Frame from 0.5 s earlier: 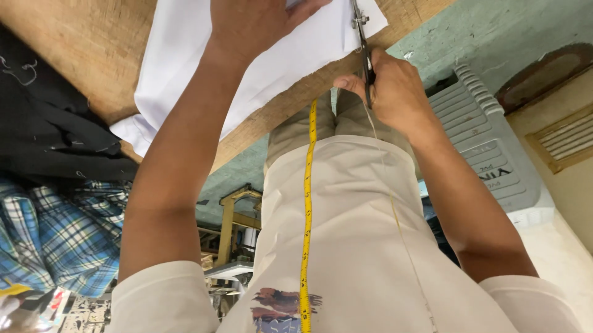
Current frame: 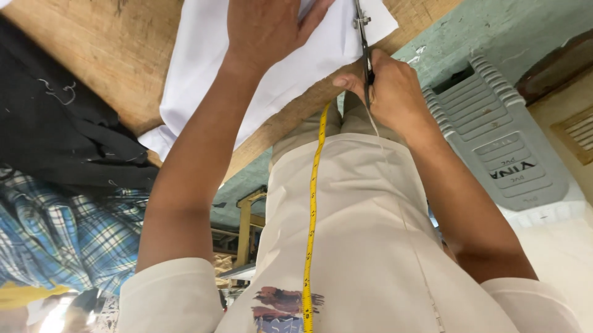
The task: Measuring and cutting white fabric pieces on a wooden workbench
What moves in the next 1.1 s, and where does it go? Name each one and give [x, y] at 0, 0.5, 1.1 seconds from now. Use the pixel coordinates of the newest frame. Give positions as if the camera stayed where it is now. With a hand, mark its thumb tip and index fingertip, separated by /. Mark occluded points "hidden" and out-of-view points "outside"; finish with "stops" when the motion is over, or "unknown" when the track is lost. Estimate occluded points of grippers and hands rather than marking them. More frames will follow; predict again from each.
black-handled tailor's scissors: [364, 44] [347, 38] [369, 29]
right hand: [334, 77]/[375, 79] [317, 66]/[353, 74] [344, 52]/[368, 55]

